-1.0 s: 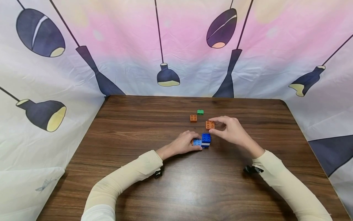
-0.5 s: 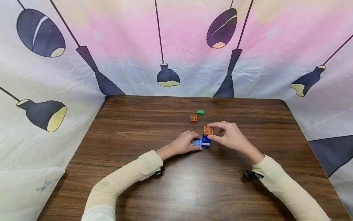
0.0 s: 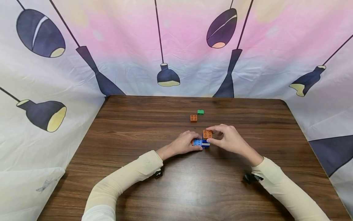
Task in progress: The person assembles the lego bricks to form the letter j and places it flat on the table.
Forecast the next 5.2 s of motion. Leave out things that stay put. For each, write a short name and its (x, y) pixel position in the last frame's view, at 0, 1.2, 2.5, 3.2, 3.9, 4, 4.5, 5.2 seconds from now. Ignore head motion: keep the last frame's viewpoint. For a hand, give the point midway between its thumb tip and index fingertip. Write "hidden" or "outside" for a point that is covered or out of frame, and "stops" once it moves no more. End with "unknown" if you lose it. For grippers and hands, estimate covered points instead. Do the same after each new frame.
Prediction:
right hand: (202, 135) (202, 137) (204, 129) (203, 118) (193, 117) (192, 117) stops

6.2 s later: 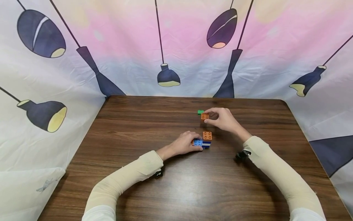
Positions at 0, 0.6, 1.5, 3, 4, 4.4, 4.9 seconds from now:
orange square lego brick: (205, 116) (208, 120) (208, 130) stops
left hand: (199, 144) (198, 145) (198, 145) (198, 145) (195, 143) (188, 143) (187, 142)
right hand: (200, 117) (203, 122) (204, 132) (203, 135) stops

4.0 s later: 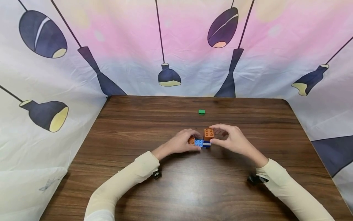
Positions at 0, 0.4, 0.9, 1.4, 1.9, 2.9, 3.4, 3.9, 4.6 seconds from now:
orange square lego brick: hidden hidden hidden (208, 133) (207, 126) (206, 121) stops
orange square lego brick: (209, 133) (209, 133) (209, 132) (208, 128) (207, 121) (207, 116) stops
blue, white and orange lego assembly: (203, 143) (202, 143) (202, 143) (203, 142) (203, 138) (203, 135) stops
left hand: (196, 142) (189, 143) (188, 142) (188, 141) (187, 137) (188, 133) stops
right hand: (206, 134) (205, 135) (205, 135) (205, 129) (205, 121) (203, 119) (203, 119) (202, 120) (203, 113)

